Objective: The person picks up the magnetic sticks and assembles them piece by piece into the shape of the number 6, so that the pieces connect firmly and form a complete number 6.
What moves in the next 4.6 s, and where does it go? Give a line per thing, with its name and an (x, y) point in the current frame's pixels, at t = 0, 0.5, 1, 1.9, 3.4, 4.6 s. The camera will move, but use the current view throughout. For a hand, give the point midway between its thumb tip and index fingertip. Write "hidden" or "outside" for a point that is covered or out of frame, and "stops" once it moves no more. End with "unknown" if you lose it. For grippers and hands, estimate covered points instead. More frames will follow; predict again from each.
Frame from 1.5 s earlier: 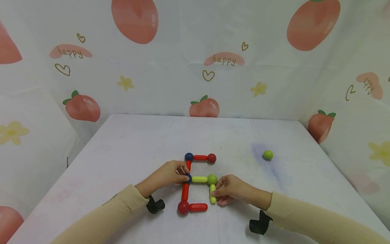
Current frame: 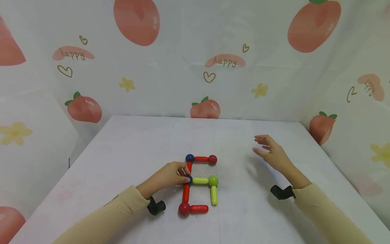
green magnetic ball: (269, 156) (269, 155) (269, 156) (269, 156) (268, 156) (224, 183)
left hand: (187, 181) (187, 181) (187, 181) (188, 180) (193, 214) (193, 214)
right hand: (253, 144) (261, 152) (266, 157) (267, 158) (266, 158) (219, 187)

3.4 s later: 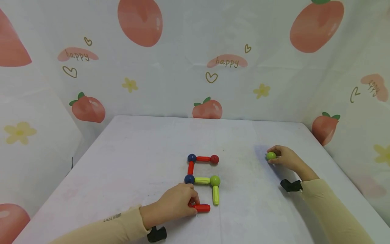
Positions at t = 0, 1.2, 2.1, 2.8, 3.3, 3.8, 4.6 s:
green magnetic ball: (271, 157) (226, 183) (217, 208) stops
right hand: (268, 159) (221, 186) (212, 211) (212, 211) (212, 212) (213, 210) (215, 197)

